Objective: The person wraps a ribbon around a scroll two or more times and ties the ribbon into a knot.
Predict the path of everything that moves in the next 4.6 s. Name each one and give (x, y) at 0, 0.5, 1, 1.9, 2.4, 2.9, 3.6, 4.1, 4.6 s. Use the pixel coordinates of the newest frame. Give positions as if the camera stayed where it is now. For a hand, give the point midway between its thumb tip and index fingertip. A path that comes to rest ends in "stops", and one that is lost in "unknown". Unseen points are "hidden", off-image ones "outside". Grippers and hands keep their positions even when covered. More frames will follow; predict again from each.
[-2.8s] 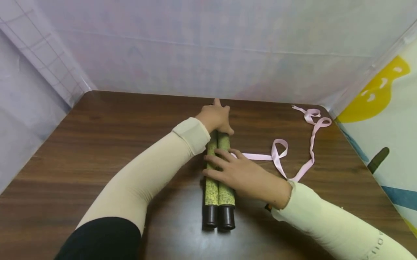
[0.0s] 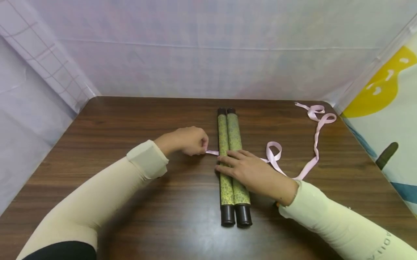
pink ribbon: (311, 165) (303, 171) (290, 169) (272, 165) (272, 165) (272, 165) (271, 165) (266, 162) (216, 161)
left hand: (202, 151) (175, 150) (151, 151) (115, 149) (182, 141) (216, 159) (214, 158) (200, 157) (183, 155)

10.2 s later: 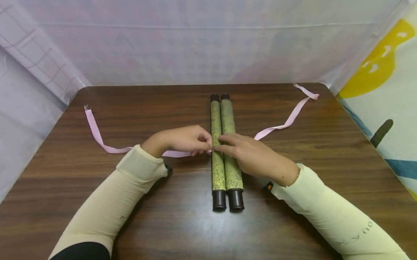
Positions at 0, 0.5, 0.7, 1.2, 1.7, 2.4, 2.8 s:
pink ribbon: (208, 151) (218, 145) (220, 142) (222, 135) (222, 132) (223, 135) (224, 135)
left hand: (207, 150) (216, 148) (218, 146) (221, 139) (221, 134) (221, 138) (222, 139)
right hand: (224, 149) (232, 141) (234, 141) (246, 145) (246, 146) (258, 145) (251, 142)

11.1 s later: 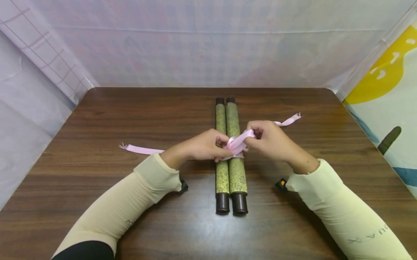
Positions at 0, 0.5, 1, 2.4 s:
right hand: (246, 141) (257, 124) (271, 112) unknown

